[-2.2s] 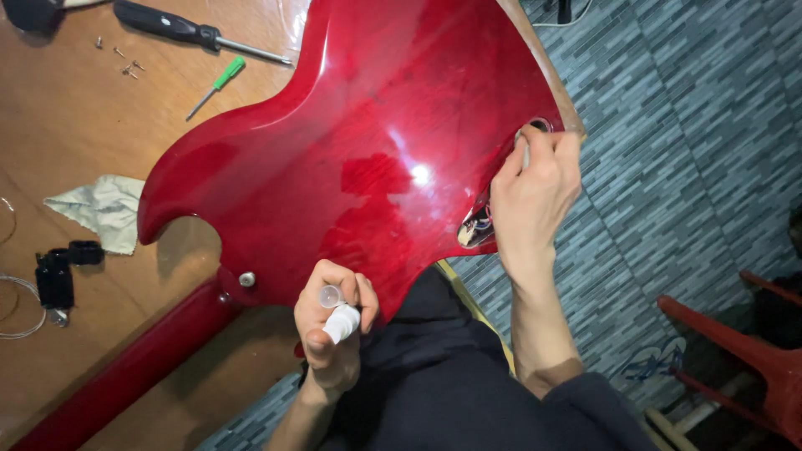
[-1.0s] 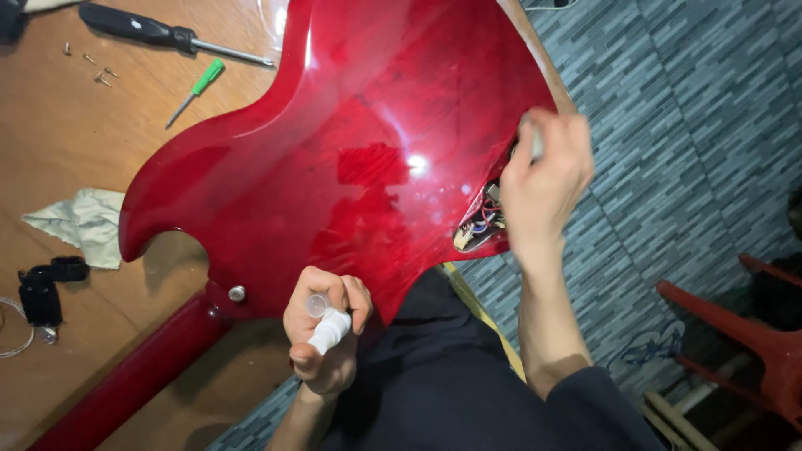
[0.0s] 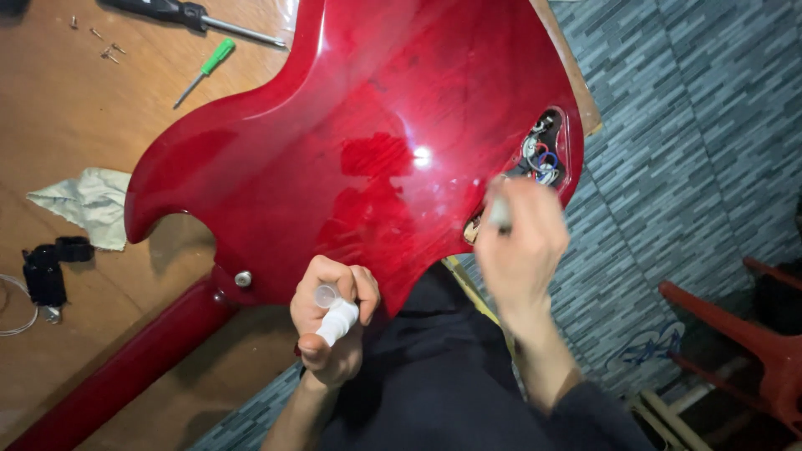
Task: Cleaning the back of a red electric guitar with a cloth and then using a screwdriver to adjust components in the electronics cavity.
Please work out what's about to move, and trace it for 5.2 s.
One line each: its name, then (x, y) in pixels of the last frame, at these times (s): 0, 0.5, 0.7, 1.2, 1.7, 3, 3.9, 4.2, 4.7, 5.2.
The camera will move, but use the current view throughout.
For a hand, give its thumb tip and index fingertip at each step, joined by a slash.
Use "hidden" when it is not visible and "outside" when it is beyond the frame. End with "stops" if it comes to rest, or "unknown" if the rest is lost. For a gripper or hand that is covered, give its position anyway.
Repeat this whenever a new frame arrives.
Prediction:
small white spray bottle with clear cap: (337, 321) (337, 319) (339, 322) (336, 326) (338, 327) (339, 319) (354, 332) (351, 334) stops
small folded grey cloth: (499, 209) (470, 241) (501, 200) (584, 168) (539, 133) (586, 144) (566, 171) (572, 160) (585, 174) (573, 137)
left hand: (311, 342)/(346, 302) (312, 339)/(349, 296) (315, 343)/(349, 299) (317, 352)/(342, 305) (320, 358)/(342, 305) (321, 349)/(349, 297) (343, 358)/(367, 310) (338, 362)/(365, 314) (336, 365)/(362, 316) (332, 367)/(361, 318)
right hand: (500, 196)/(495, 188) (475, 228)/(469, 219) (504, 187)/(501, 171) (573, 157)/(580, 139) (550, 155)/(543, 114) (579, 138)/(583, 125) (567, 182)/(570, 152) (571, 159)/(571, 143) (571, 166)/(570, 157) (586, 141)/(566, 111)

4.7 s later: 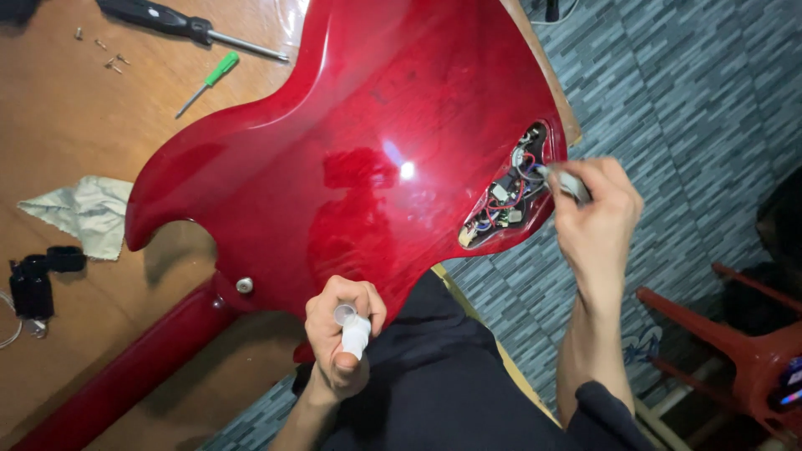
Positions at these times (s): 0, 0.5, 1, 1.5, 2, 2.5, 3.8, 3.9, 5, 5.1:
small white spray bottle with clear cap: (355, 335) (353, 336) (351, 337) (352, 334) (355, 333) (356, 334) (353, 333) (353, 332) (390, 335) (388, 331)
small folded grey cloth: (569, 184) (557, 151) (549, 136) (575, 144) (523, 172) (474, 239) (505, 258) (477, 243) (441, 345) (440, 343)
left hand: (346, 362)/(364, 319) (342, 365)/(363, 321) (340, 364)/(362, 321) (341, 363)/(362, 319) (347, 360)/(364, 318) (349, 360)/(363, 319) (343, 360)/(364, 318) (343, 359)/(363, 319) (414, 350)/(398, 312) (411, 339)/(397, 306)
right hand: (556, 177)/(555, 169) (569, 154)/(550, 127) (553, 132)/(536, 119) (568, 136)/(566, 126) (536, 164)/(511, 154) (498, 239)/(466, 217) (502, 299)/(500, 243) (488, 287)/(480, 252) (427, 353)/(425, 331) (427, 343)/(425, 331)

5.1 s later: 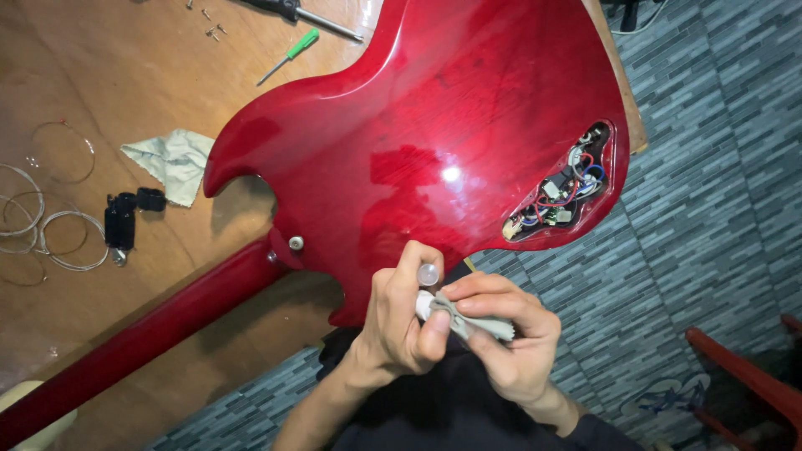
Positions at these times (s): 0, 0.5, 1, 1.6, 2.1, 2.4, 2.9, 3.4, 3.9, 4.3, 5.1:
small white spray bottle with clear cap: (425, 303) (409, 293) (408, 294) (409, 295) (409, 292) (408, 292) (408, 294) (407, 293) (405, 291) (410, 292) (413, 287)
small folded grey cloth: (474, 323) (610, 227) (594, 203) (600, 205) (603, 194) (601, 202) (598, 186) (602, 145) (604, 158) (596, 149) (516, 227)
left hand: (448, 311)/(435, 283) (417, 309)/(415, 280) (414, 311)/(412, 284) (417, 312)/(415, 283) (416, 309)/(415, 286) (416, 309)/(415, 284) (415, 311)/(414, 285) (414, 308)/(414, 285) (411, 309)/(414, 284) (417, 309)/(416, 283) (421, 303)/(415, 279)
right hand: (461, 322)/(460, 310) (626, 227)/(606, 204) (622, 231)/(590, 203) (629, 211)/(604, 176) (603, 224)/(594, 202) (614, 233)/(596, 211) (621, 175)/(602, 156) (630, 155)/(611, 117) (628, 170)/(610, 138) (631, 163)/(597, 126) (549, 229)/(519, 208)

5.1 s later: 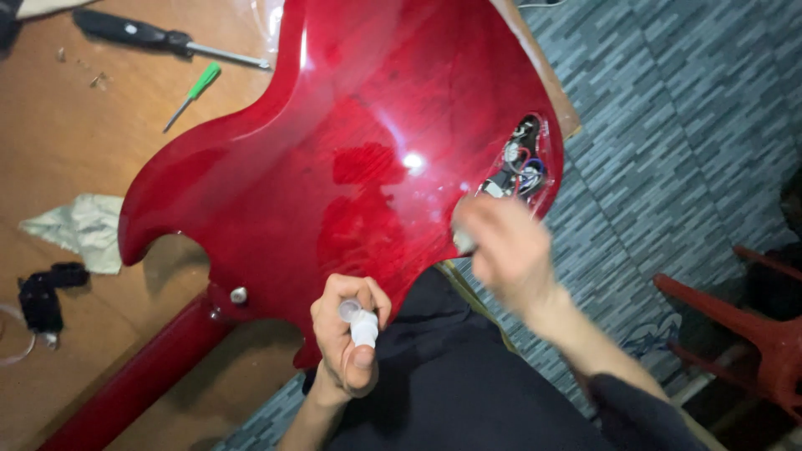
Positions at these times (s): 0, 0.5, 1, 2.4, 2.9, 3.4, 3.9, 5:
small folded grey cloth: (462, 236) (490, 197) (437, 272) (450, 263) (457, 235) (464, 242) (467, 246) (501, 241)
right hand: (494, 232)/(462, 216) (506, 191)/(488, 175) (458, 279)/(434, 261) (478, 273)/(455, 243) (473, 232)/(461, 218) (484, 240)/(461, 232) (471, 273)/(472, 269) (517, 262)/(493, 240)

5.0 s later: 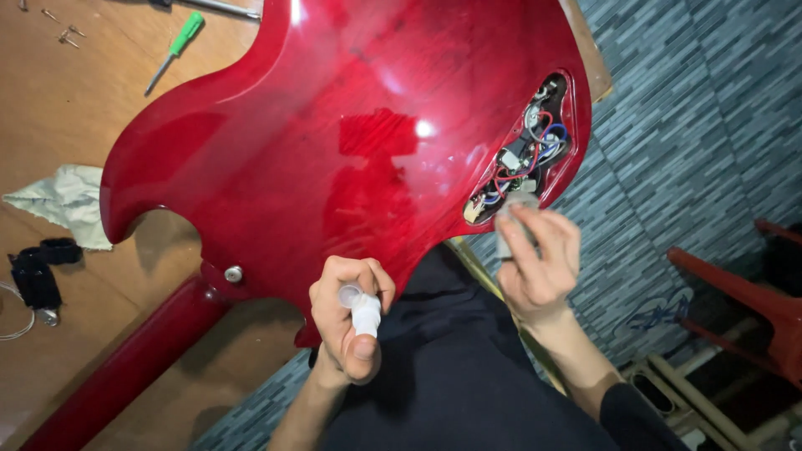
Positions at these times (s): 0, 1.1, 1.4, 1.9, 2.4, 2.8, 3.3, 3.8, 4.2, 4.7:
small folded grey cloth: (514, 220) (525, 232) (511, 218) (511, 227) (486, 235) (471, 238) (473, 241) (499, 238) (590, 198) (537, 190)
right hand: (530, 243)/(505, 219) (494, 242)/(506, 216) (509, 228)/(483, 222) (487, 224)/(487, 211) (479, 221)/(471, 216) (501, 238)/(456, 217) (507, 244)/(457, 221) (494, 236)/(482, 219) (577, 192)/(555, 184) (543, 227)/(534, 199)

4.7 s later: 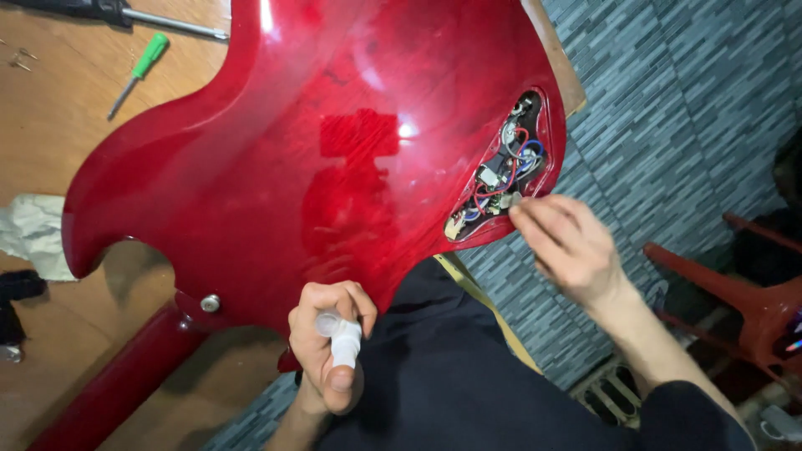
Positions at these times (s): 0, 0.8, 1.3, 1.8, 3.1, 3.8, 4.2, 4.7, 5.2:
small folded grey cloth: (518, 203) (480, 226) (463, 233) (541, 188) (538, 205) (525, 208) (518, 209) (512, 204) (560, 203)
right hand: (524, 240)/(515, 212) (491, 252)/(476, 235) (473, 279)/(460, 246) (554, 205)/(543, 193) (556, 238)/(530, 221) (565, 205)/(540, 187) (536, 241)/(516, 213) (510, 218)/(502, 226) (523, 219)/(535, 187)

